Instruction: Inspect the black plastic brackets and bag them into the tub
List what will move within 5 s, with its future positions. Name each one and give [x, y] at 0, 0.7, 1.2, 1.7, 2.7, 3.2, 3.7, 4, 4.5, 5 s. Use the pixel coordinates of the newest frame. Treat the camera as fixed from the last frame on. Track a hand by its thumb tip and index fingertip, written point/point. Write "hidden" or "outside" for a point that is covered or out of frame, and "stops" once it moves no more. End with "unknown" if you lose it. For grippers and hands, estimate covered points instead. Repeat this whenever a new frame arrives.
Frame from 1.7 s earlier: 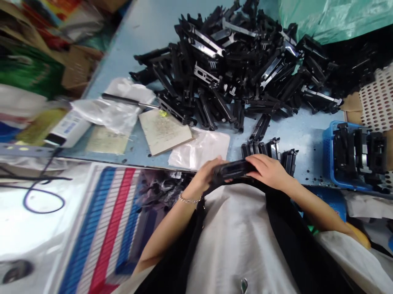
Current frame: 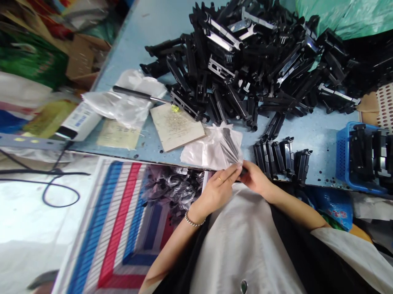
pair of black plastic brackets: [262, 157] [261, 163] [251, 136] [246, 151] [168, 181] hidden hidden hidden hidden hidden
pair of black plastic brackets: [274, 157] [274, 157] [274, 157] [274, 157] [276, 158] [266, 156] [243, 162] [241, 159] [238, 158] [166, 185]
small clear plastic bag: hidden [214, 149] [216, 148] [217, 148] [174, 184] hidden hidden hidden hidden hidden
small clear plastic bag: hidden hidden hidden hidden [213, 148] [215, 148] [216, 148] [225, 152] [235, 155] [170, 184]
left hand: [228, 179]/[238, 166] [180, 171]/[183, 169] [222, 149]/[223, 150] [217, 150]/[223, 140] [176, 181]/[176, 178] [231, 153]/[229, 156] [216, 153]/[224, 147] [231, 172]/[244, 159] [240, 188]/[252, 173] [169, 179]/[168, 178]
right hand: [236, 162]/[236, 165] [265, 149]/[253, 151] [248, 151]/[247, 150] [249, 162]/[246, 164] [279, 161]/[283, 159] [275, 168]/[273, 163] [247, 173]/[244, 172] [247, 168]/[246, 169] [240, 171]/[242, 175] [293, 152]/[279, 150]

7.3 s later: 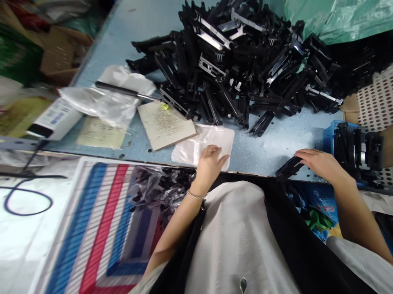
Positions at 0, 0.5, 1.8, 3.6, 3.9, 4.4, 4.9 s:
pair of black plastic brackets: [290, 167] [244, 154] [201, 155] hidden hidden hidden hidden
pair of black plastic brackets: hidden hidden hidden hidden [135, 211] [186, 208] [196, 204]
small clear plastic bag: hidden hidden hidden [135, 199] [121, 208] [157, 193] [177, 182]
left hand: [221, 154]/[222, 155] [219, 149]/[212, 148] [233, 179]/[239, 164] [157, 203]/[152, 201] [144, 204]/[147, 203] [168, 207]/[172, 204] [183, 196]/[187, 190]
right hand: [300, 160]/[292, 157] [252, 170]/[251, 174] [231, 166]/[230, 163] [140, 166]/[113, 164] [139, 166]/[114, 163] [169, 194]/[164, 196] [183, 183]/[183, 187]

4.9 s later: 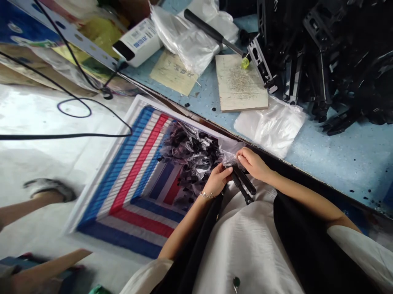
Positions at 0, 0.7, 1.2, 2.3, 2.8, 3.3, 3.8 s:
pair of black plastic brackets: [242, 181] [246, 179] [253, 182] hidden hidden hidden hidden
small clear plastic bag: [230, 153] [233, 157] [244, 169] hidden hidden hidden hidden
black brackets in clear bag: hidden hidden hidden hidden hidden [208, 145] [232, 166]
left hand: [233, 169]/[233, 164] [222, 166]/[222, 169] [250, 192]/[247, 194] unknown
right hand: [238, 156]/[236, 159] [246, 183]/[245, 167] [256, 170]/[258, 172] [254, 155]/[249, 155] [258, 169]/[253, 167] [239, 164]/[235, 163] [234, 174]/[232, 164]

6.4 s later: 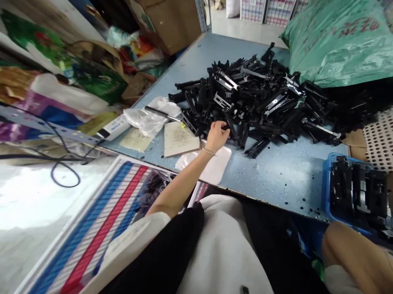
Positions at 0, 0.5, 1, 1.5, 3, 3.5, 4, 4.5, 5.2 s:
black plastic bracket: hidden [225, 127] [244, 160] [243, 152] [250, 162] [250, 162] [250, 162] [250, 162] [259, 171]
black plastic bracket: [257, 148] [257, 148] [257, 148] [257, 148] [257, 149] [265, 156] stops
black plastic bracket: hidden hidden [241, 131] [241, 131] [241, 131] [240, 137] [246, 150] [249, 157] [241, 168]
left hand: [229, 132]/[227, 125] [231, 117]/[226, 113] [246, 162]/[247, 162] [245, 151]/[246, 158] [256, 157]/[255, 144] [240, 155]/[241, 150] [246, 144]/[250, 143] [256, 152]/[252, 153] [241, 161]/[242, 156]

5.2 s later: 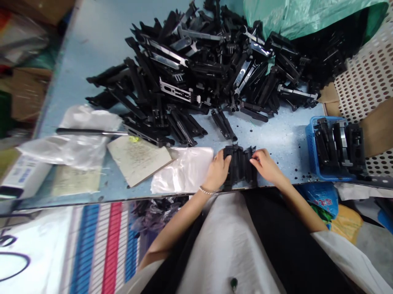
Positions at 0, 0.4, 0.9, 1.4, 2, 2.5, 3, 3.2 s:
black plastic bracket: [251, 165] [254, 163] [259, 161] [266, 158] [266, 158] [266, 158] hidden hidden
black plastic bracket: [230, 164] hidden hidden hidden [253, 163] [253, 163] hidden hidden
black plastic bracket: [223, 124] [222, 125] [217, 155] [219, 154] [244, 163] [247, 164] hidden hidden
black plastic bracket: hidden [275, 134] [275, 134] [275, 134] [279, 153] [283, 163] hidden hidden
black plastic bracket: [254, 112] [254, 112] [254, 112] [254, 112] [254, 112] [253, 121] [236, 149] [236, 150]
left hand: [228, 156]/[226, 150] [247, 154]/[246, 152] [226, 146]/[223, 146] [223, 143]/[224, 144] [238, 156]/[233, 142] [233, 151]/[230, 137] [232, 143]/[237, 143] [235, 149]/[237, 142]
right hand: [253, 160]/[253, 159] [229, 134]/[235, 129] [229, 144]/[231, 142] [224, 175]/[231, 177] [277, 145]/[281, 149] [260, 122]/[253, 134] [251, 142]/[248, 136] [241, 138]/[244, 142]

